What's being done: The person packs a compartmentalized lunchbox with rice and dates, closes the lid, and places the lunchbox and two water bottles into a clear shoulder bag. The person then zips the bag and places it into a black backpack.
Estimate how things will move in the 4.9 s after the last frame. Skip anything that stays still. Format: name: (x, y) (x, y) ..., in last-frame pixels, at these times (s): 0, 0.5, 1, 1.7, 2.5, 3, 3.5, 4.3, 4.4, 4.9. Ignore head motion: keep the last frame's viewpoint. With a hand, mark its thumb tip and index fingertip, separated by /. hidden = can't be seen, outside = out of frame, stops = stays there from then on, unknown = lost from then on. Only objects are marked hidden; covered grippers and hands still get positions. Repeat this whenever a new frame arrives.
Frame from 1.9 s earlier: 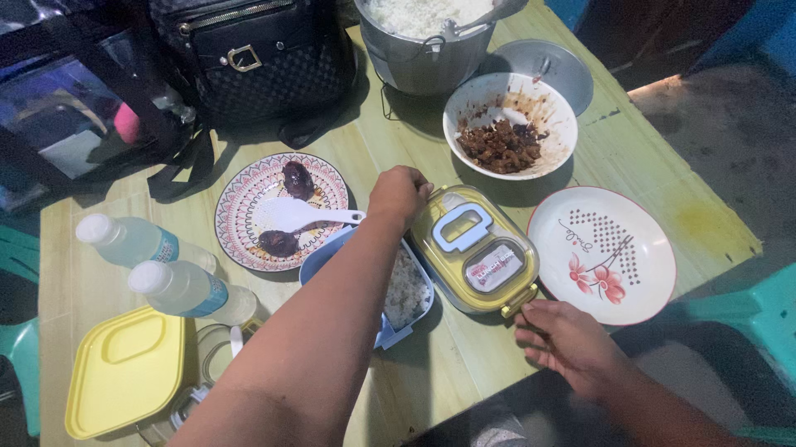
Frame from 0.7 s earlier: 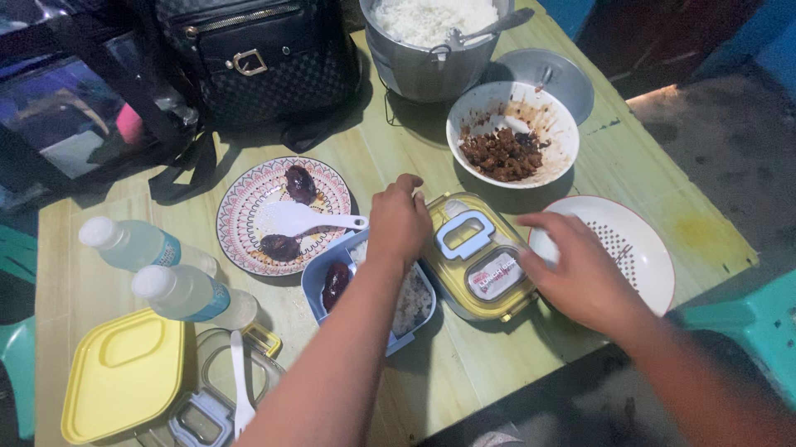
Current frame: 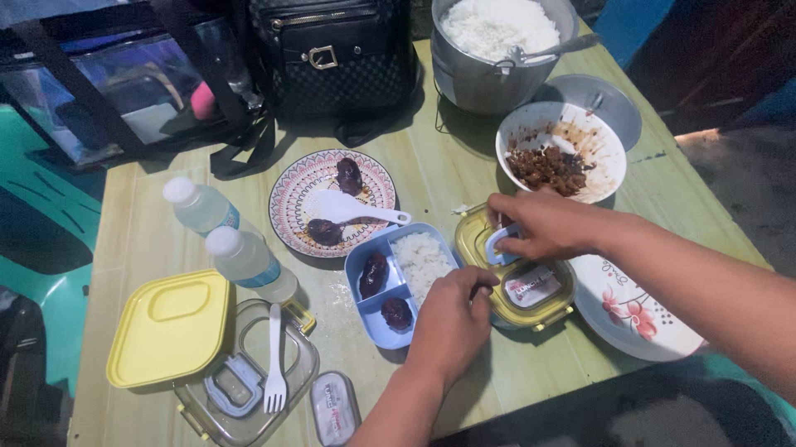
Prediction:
closed lunchbox with blue handle: (514, 267) (522, 265) (613, 132) (531, 225) (588, 237) (540, 298) (525, 291) (475, 335) stops
left hand: (482, 292)/(490, 282) (473, 305)/(475, 289) (454, 225)/(498, 210) (432, 189)/(488, 165) (410, 203)/(436, 191) (277, 263)/(321, 243) (262, 276)/(323, 256) (249, 379)/(238, 377) (239, 391)/(233, 387) (228, 393)/(221, 383)
right hand: (503, 249)/(503, 226) (517, 261)/(534, 249) (574, 33)/(578, 77) (472, 138)/(496, 150) (542, 171)/(577, 186) (510, 251)/(540, 263) (500, 248)/(526, 261) (383, 366)/(373, 358) (359, 384)/(349, 370) (308, 352)/(267, 337)

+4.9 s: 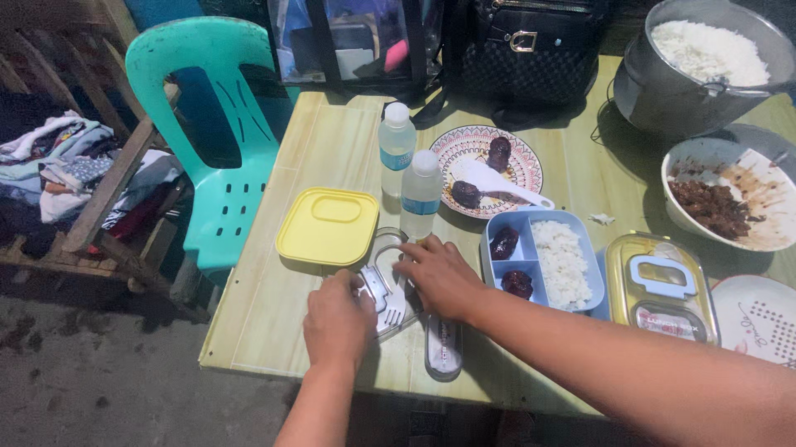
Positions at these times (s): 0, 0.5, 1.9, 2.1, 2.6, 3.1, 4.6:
yellow inner lid: (328, 226) (328, 227) (655, 223) (654, 252) (592, 294) (568, 284) (548, 261)
left hand: (363, 297)/(357, 288) (344, 252)/(348, 272) (594, 257)/(600, 264) (591, 276)/(592, 289) (529, 271)/(510, 253) (526, 266)/(511, 244) (500, 248)/(484, 218)
right hand: (427, 293)/(398, 268) (424, 297)/(412, 284) (788, 235)/(734, 232) (735, 271)/(717, 258) (631, 354)/(622, 351) (623, 311)/(630, 304) (601, 280)/(607, 274)

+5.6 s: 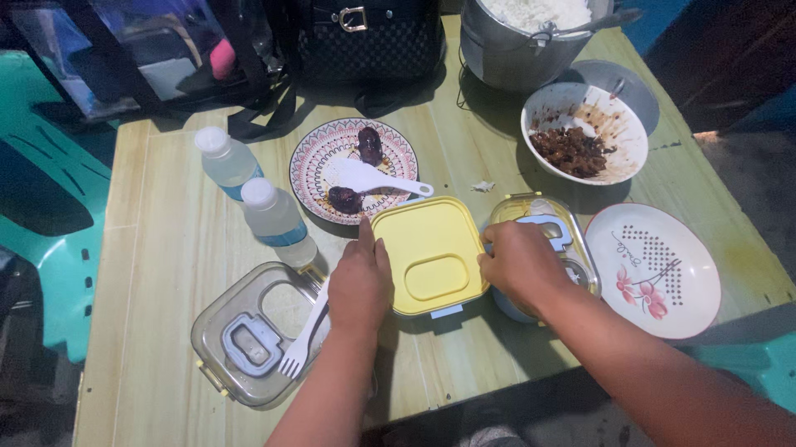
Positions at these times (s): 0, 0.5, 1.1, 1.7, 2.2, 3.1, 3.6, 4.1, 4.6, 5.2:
small oval gray container: (352, 380) (352, 380) (352, 380) (352, 380) (352, 380) (352, 380) (352, 380) (345, 367) (402, 240) (453, 214)
left hand: (381, 245)/(364, 218) (376, 245)/(367, 219) (377, 246)/(364, 214) (410, 251)/(380, 209) (410, 247)/(379, 208) (377, 262)/(356, 214) (391, 378)/(330, 323) (379, 362)/(322, 311) (428, 260)/(374, 171) (464, 245)/(383, 148)
right hand: (483, 260)/(486, 246) (483, 260)/(487, 248) (481, 259)/(490, 250) (432, 242)/(456, 194) (429, 236)/(455, 191) (439, 231)/(452, 181) (497, 343)/(510, 295) (471, 334)/(476, 284) (463, 208)/(456, 170) (494, 197)/(478, 188)

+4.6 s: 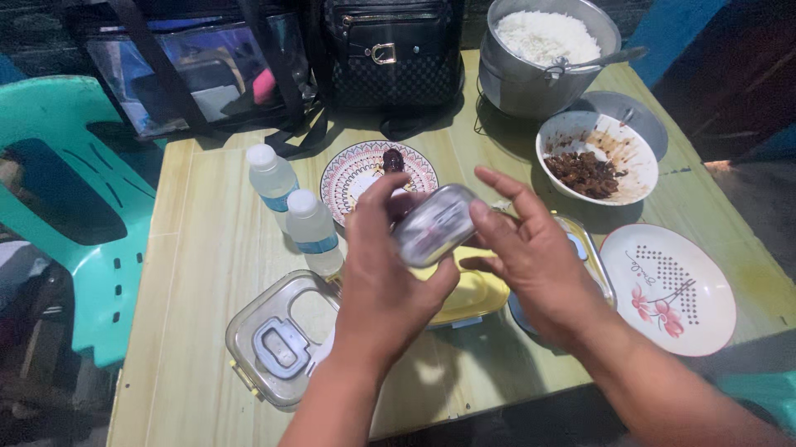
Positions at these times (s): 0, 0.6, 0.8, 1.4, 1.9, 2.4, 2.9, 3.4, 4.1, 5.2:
white plastic fork: (321, 354) (321, 354) (321, 354) (321, 354) (321, 354) (321, 354) (321, 354) (321, 354) (346, 307) (460, 202)
small oval gray container: (435, 226) (475, 214) (479, 194) (468, 278) (458, 287) stops
left hand: (449, 261)/(403, 178) (481, 249)/(408, 160) (485, 230)/(409, 132) (468, 316)/(440, 255) (459, 323)/(439, 269) (461, 316)/(437, 271) (451, 293)/(444, 275) (452, 297)/(445, 278) (350, 316)/(333, 308) (417, 169)/(409, 161)
right hand: (481, 213)/(474, 181) (510, 206)/(494, 199) (525, 184)/(511, 179) (495, 276)/(498, 259) (483, 286)/(487, 268) (478, 287)/(484, 270) (477, 290)/(473, 274) (479, 293)/(475, 278) (491, 285)/(507, 236) (512, 211)/(504, 210)

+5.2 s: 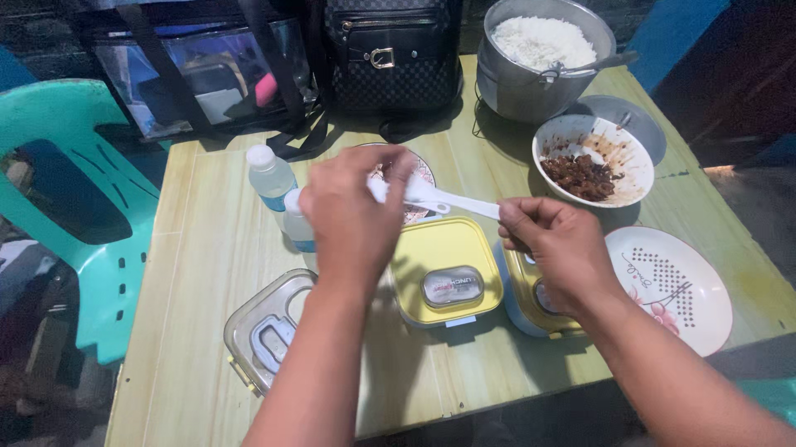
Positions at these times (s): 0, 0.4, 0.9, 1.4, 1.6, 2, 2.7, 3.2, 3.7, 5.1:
clear lid with blue handle: (271, 333) (271, 333) (271, 333) (271, 333) (271, 333) (271, 333) (283, 333) (285, 332) (272, 333) (487, 272)
white plastic fork: (450, 200) (434, 225) (444, 249) (442, 249) (442, 252) (432, 256) stops
left hand: (411, 169)/(404, 161) (380, 209)/(377, 206) (414, 242)/(406, 236) (417, 266)/(407, 250) (415, 269)/(406, 251) (389, 248)/(383, 235) (247, 339)/(220, 336) (235, 335)/(210, 334) (211, 333)/(203, 334) (402, 284)/(450, 300)
right hand: (505, 211)/(498, 210) (487, 228)/(482, 231) (480, 237)/(483, 238) (475, 237)/(479, 234) (474, 240)/(478, 235) (470, 222)/(467, 200) (391, 316)/(372, 306) (406, 309)/(388, 302) (421, 311)/(403, 303) (528, 210)/(521, 201)

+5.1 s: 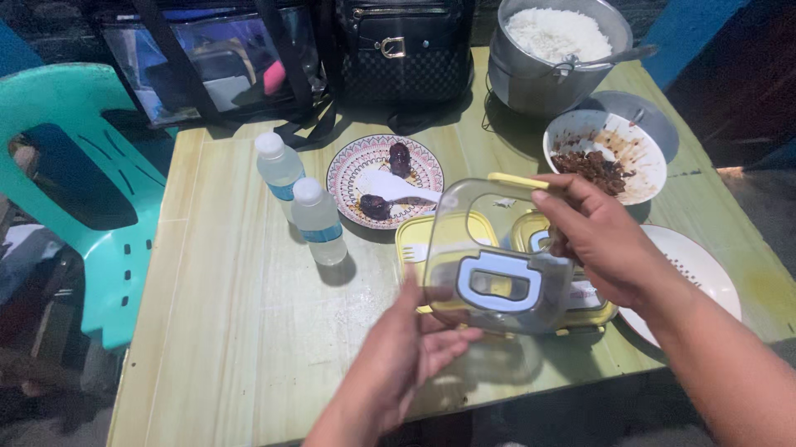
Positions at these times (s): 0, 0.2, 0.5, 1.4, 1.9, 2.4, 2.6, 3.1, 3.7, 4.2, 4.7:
yellow inner lid: (442, 252) (442, 252) (442, 252) (442, 252) (442, 252) (442, 252) (442, 252) (442, 252) (453, 276) stops
clear lid with blue handle: (500, 257) (493, 260) (475, 264) (464, 244) (455, 259) (455, 265) (453, 263) (452, 261) (448, 279) stops
small oval gray container: (461, 273) (461, 273) (461, 273) (461, 273) (461, 273) (461, 273) (461, 273) (461, 273) (471, 290) stops
blue compartment lunchbox base: (459, 309) (459, 309) (459, 309) (459, 309) (459, 309) (459, 309) (459, 309) (459, 309) (458, 285) stops
left hand: (411, 271)/(458, 289) (471, 323)/(448, 294) (471, 321)/(443, 302) (462, 177)/(452, 174) (450, 199)/(444, 194) (450, 205)/(442, 198) (447, 202)/(438, 199) (443, 196)/(435, 198) (422, 218)/(413, 225) (418, 223)/(415, 220) (415, 226)/(416, 226)
right hand: (540, 199)/(533, 192) (513, 190)/(508, 195) (475, 193)/(477, 195) (491, 313)/(479, 320) (481, 313)/(470, 318) (478, 327)/(470, 328) (480, 324)/(472, 327) (475, 324)/(467, 330) (492, 335)/(483, 335) stops

